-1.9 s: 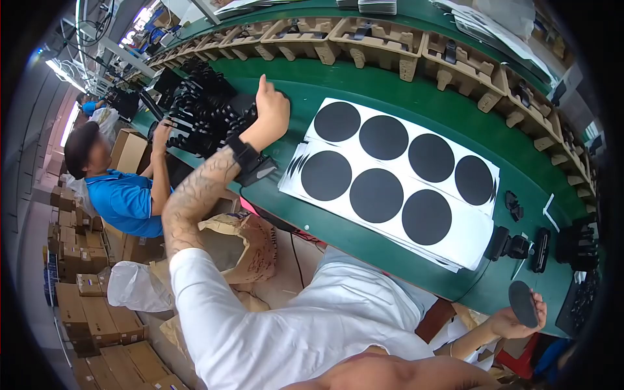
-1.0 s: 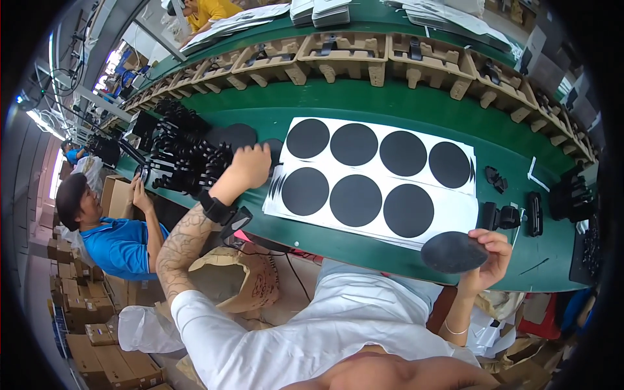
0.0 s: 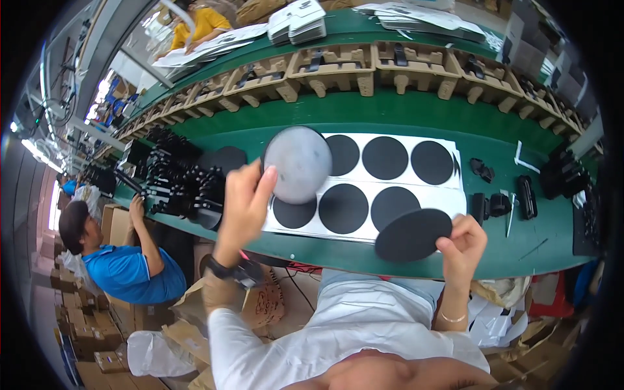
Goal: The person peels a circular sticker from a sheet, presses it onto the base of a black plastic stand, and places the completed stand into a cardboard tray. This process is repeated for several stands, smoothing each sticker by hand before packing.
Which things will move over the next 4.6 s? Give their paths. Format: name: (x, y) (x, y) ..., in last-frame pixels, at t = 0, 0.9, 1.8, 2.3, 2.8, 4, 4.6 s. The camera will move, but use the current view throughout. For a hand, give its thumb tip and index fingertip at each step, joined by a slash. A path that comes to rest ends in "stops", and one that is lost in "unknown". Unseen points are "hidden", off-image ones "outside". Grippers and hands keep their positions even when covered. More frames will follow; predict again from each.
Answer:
black stand with round base: (296, 164) (378, 216) (388, 210) (388, 204) (410, 214) hidden hidden
black stand with round base: (227, 162) (227, 162) (227, 162) (227, 162) (227, 162) (232, 160) (313, 157)
round black sticker: (413, 236) (388, 223) (396, 217) (390, 202) (412, 213) hidden hidden
left hand: (274, 170)/(274, 186) (342, 216)/(351, 211) (378, 227)/(360, 235) (385, 232)/(380, 203) (400, 246)/(401, 208) (249, 172)/(243, 159) (319, 140)/(309, 152)
right hand: (437, 238)/(453, 237) (414, 228)/(426, 227) (414, 216)/(427, 215) (405, 247)/(402, 238) (424, 246)/(419, 237) (528, 81)/(530, 81) (442, 138)/(428, 132)

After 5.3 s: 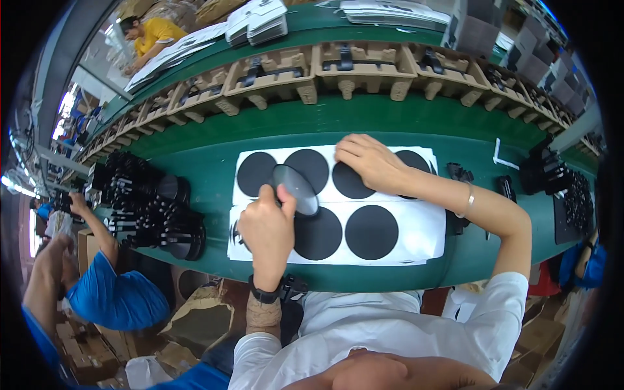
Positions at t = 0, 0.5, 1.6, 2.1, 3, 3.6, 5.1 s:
black stand with round base: (294, 190) (311, 224) (367, 258) (365, 241) (310, 219) (372, 257) (375, 248)
round black sticker: (353, 178) (404, 233) (373, 247) (385, 249) (488, 197) (376, 240) (356, 233)
left hand: (281, 188)/(274, 207) (295, 222)/(291, 238) (324, 256)/(326, 265) (337, 255)/(332, 264) (299, 215)/(291, 228) (320, 250)/(327, 254) (337, 250)/(326, 264)
right hand: (360, 167)/(343, 160) (431, 230)/(437, 223) (406, 258)/(414, 255) (414, 269)/(425, 268) (485, 241)/(493, 242) (412, 256)/(417, 252) (422, 223)/(432, 218)

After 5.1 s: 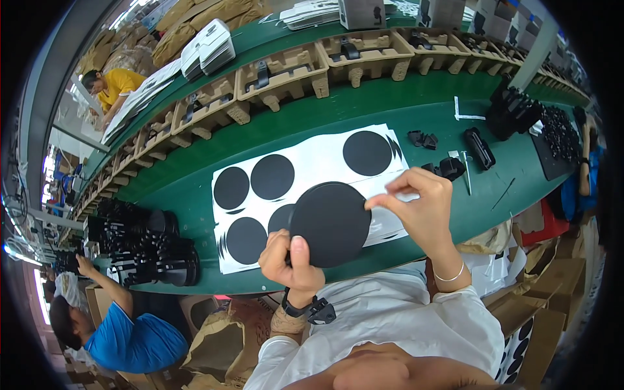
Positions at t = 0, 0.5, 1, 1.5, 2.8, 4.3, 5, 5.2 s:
black stand with round base: (328, 225) (349, 210) (352, 205) (352, 205) (480, 50) hidden hidden hidden
black stand with round base: hidden hidden hidden hidden hidden (203, 254) (217, 248) (228, 249)
black stand with round base: hidden hidden hidden hidden hidden (501, 96) (486, 23) (441, 23)
round black sticker: (331, 224) (350, 210) (352, 201) (351, 200) hidden hidden hidden hidden
left hand: (299, 238)/(296, 256) (309, 213)/(318, 235) (349, 226)/(352, 223) (335, 222)/(337, 221) (188, 253)/(183, 251) (176, 249)/(178, 256) (187, 255)/(191, 250) (197, 257)/(200, 251)
right hand: (381, 193)/(390, 186) (376, 248)/(364, 244) (372, 227)/(366, 218) (384, 201)/(381, 194) (482, 45)/(486, 42) (506, 102)/(502, 91) (488, 15)/(488, 5) (445, 15)/(446, 7)

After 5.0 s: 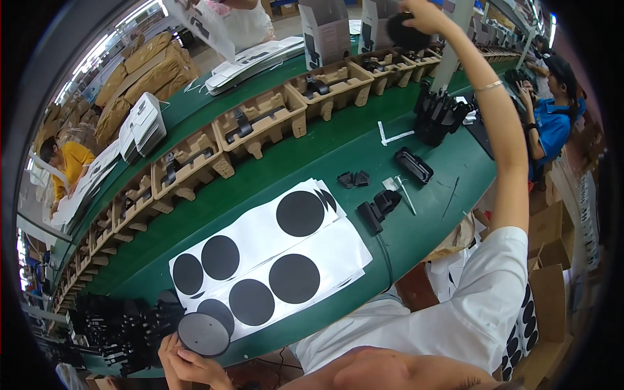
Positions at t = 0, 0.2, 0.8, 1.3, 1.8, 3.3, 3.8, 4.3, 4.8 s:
black stand with round base: (203, 334) (213, 334) (217, 345) (220, 333) (248, 311) (295, 320) (295, 323) (279, 315) (283, 299)
black stand with round base: (408, 32) (362, 46) (368, 65) hidden hidden hidden hidden hidden hidden
round black sticker: (294, 278) (294, 278) (294, 278) (294, 278) (296, 290) (301, 319) (300, 322) (279, 318) (283, 297)
left hand: (176, 349)/(178, 342) (187, 350)/(187, 342) (192, 354)/(203, 364) (196, 354)/(215, 362) (234, 325)/(243, 337) (260, 350)/(273, 346) (265, 354)/(277, 350) (237, 340)/(250, 327) (265, 294)/(273, 280)
right hand: (408, 24)/(407, 13) (365, 37)/(365, 28) (373, 63)/(370, 49) (367, 76)/(375, 67) (297, 283)/(283, 286) (332, 305)/(341, 299) (328, 309)/(338, 303) (316, 307)/(317, 296) (318, 285)/(306, 283)

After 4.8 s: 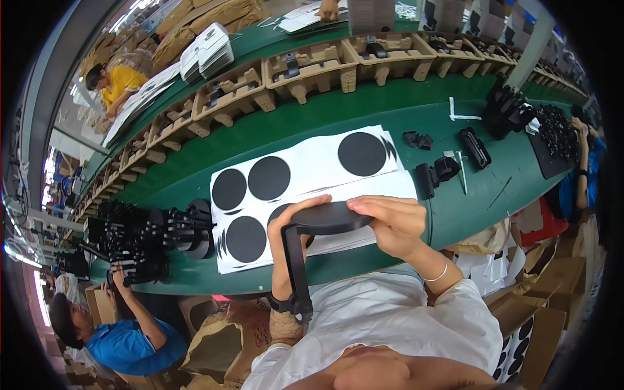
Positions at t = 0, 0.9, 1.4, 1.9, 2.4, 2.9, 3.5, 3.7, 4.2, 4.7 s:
black stand with round base: (327, 219) (407, 34) (462, 48) hidden hidden hidden hidden hidden hidden hidden
black stand with round base: hidden hidden hidden hidden (192, 236) (195, 244) (183, 229) (234, 258) (236, 281) (288, 292)
round black sticker: (330, 214) (409, 32) hidden hidden hidden hidden hidden hidden hidden hidden
round black sticker: (278, 215) (278, 215) (278, 215) (278, 215) (278, 215) (276, 255) (272, 253) (272, 253) (232, 295) (272, 326)
left hand: (310, 211)/(321, 201) (236, 231)/(240, 207) (224, 273)/(215, 257) (219, 239)/(216, 220) (211, 227)/(206, 222) (206, 220)/(198, 221) (186, 231)/(172, 242) (218, 263)/(208, 267) (214, 293)/(218, 297) (249, 312)/(265, 310)
right hand: (364, 215)/(356, 206) (419, 38)/(415, 23) (454, 45)/(455, 36) (443, 59)/(448, 49) (295, 208)/(277, 208) (286, 238)/(270, 232) (277, 239)/(260, 234) (278, 237)/(264, 234) (319, 241)/(333, 239) (338, 287)/(353, 281)

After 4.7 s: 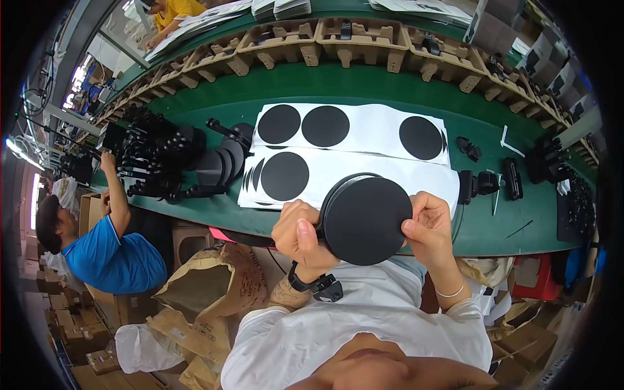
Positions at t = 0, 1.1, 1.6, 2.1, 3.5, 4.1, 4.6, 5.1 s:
black stand with round base: (355, 213) (364, 214) (353, 193) (448, 78) hidden hidden hidden hidden
black stand with round base: (211, 170) (211, 170) (211, 170) hidden (178, 195) (204, 173) (196, 173) (293, 196)
round black sticker: (369, 221) (370, 216) (361, 187) (455, 75) hidden hidden hidden hidden
round black sticker: (285, 175) (285, 175) (285, 175) (285, 175) (285, 175) (279, 180) (298, 161) (336, 207)
left hand: (310, 220)/(316, 229) (324, 232)/(326, 235) (296, 188)/(318, 205) (267, 165)/(263, 152) (222, 197)/(231, 175) (229, 189)/(255, 164) (211, 182)/(213, 166) (262, 207)/(270, 216)
right hand: (403, 222)/(414, 223) (394, 213)/(408, 211) (389, 203)/(401, 185) (470, 94)/(471, 74) (384, 91)/(374, 75) (278, 171)/(266, 161) (306, 156)/(313, 159) (353, 199)/(367, 203)

